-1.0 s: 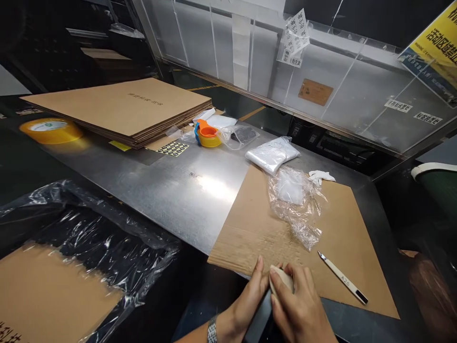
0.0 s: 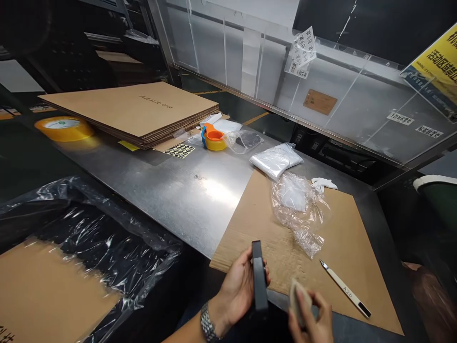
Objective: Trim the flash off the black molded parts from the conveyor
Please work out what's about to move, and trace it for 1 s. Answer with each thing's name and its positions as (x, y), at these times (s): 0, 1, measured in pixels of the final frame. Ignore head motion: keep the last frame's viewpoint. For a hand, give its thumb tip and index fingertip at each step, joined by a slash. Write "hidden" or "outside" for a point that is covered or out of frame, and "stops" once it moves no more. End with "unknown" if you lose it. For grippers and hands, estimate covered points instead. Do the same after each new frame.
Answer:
black molded plastic housing: (259, 276) (272, 316)
beige wedge-shaped pad: (298, 302) (311, 265)
left hand: (260, 251)/(265, 255) (277, 328)/(284, 315)
right hand: (298, 299)/(302, 281) (289, 305)/(288, 313)

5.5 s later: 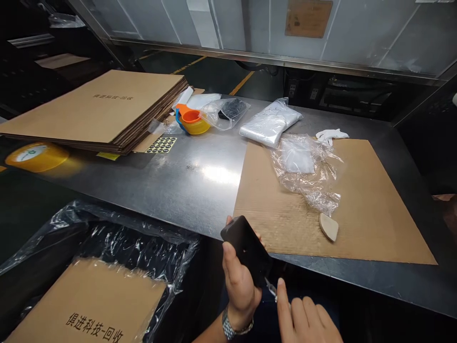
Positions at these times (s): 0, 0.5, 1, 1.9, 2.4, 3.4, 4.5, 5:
black molded plastic housing: (247, 250) (253, 250) (255, 253) (255, 253) (257, 255) (264, 255) (272, 257) (282, 271)
cream and black utility knife: hidden (299, 294) (294, 303) (302, 300) (304, 299) (306, 296) (362, 246) (369, 239)
left hand: (226, 242)/(230, 222) (236, 230)/(258, 230) (239, 231)/(254, 219) (236, 234)/(246, 217) (240, 235)/(248, 219) (251, 231)/(258, 220) (263, 230)/(284, 246) (278, 241)/(295, 262)

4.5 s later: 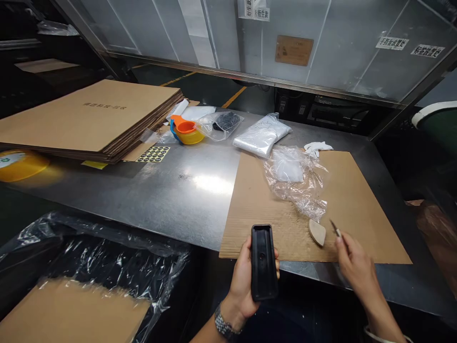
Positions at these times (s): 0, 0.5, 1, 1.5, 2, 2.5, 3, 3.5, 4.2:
black molded plastic housing: (264, 262) (273, 275) (277, 283) (286, 304) (287, 306) (282, 292) (281, 295) (271, 282) (276, 267)
cream and black utility knife: (346, 248) (352, 241) stops
left hand: (255, 237)/(275, 251) (269, 247)/(285, 266) (275, 254)/(290, 269) (276, 264)/(302, 305) (279, 268)/(303, 310) (276, 265)/(282, 262) (274, 261)/(286, 267) (266, 250)/(289, 280) (247, 234)/(266, 236)
right hand: (337, 239)/(331, 234) (285, 297)/(277, 290) (273, 296)/(267, 295) (289, 257)/(281, 259) (289, 262)/(285, 265) (288, 271)/(290, 279) (291, 268)/(293, 282) (289, 317)/(284, 263) (306, 266)/(305, 256)

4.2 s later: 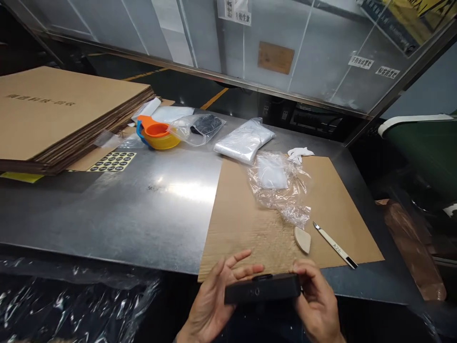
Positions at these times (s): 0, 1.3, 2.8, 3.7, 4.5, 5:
black molded plastic housing: (263, 289) (267, 306) (269, 312) (269, 312) (270, 312) (269, 304)
cream and black utility knife: (335, 245) (289, 304) (289, 305) (287, 303) (294, 285) (335, 244)
left hand: (231, 254)/(252, 252) (267, 301)/(244, 269) (271, 305)/(245, 273) (273, 305)/(247, 273) (270, 305)/(248, 272) (267, 292)/(247, 270)
right hand: (294, 283)/(293, 272) (291, 315)/(280, 293) (291, 312)/(276, 288) (289, 311)/(280, 286) (297, 287)/(285, 275) (333, 244)/(335, 237)

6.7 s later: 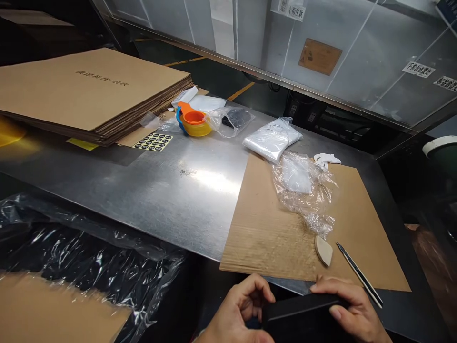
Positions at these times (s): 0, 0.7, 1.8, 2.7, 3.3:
black molded plastic housing: (301, 314) (306, 323) (307, 324) (305, 312) (305, 320)
left hand: outside/(273, 304) outside/(279, 313) outside/(277, 320) outside/(293, 317) outside
right hand: (331, 311)/(313, 292) (337, 323)/(315, 303) (339, 322)/(316, 303) (333, 295)/(313, 281) (317, 265)/(310, 271)

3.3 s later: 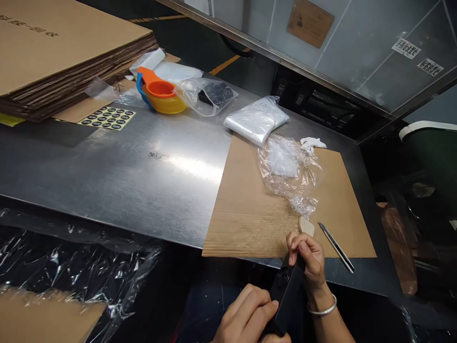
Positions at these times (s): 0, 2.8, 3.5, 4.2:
black molded plastic housing: (287, 293) (260, 216) (260, 216) (261, 247)
small clear plastic bag: hidden (292, 170) (298, 181) (231, 197)
left hand: (282, 323)/(279, 315) (295, 214)/(292, 213) (288, 191)/(290, 185) (230, 215)/(236, 211)
right hand: (300, 243)/(293, 250) (293, 177)/(292, 176) (312, 195)/(305, 198) (268, 246)/(267, 253)

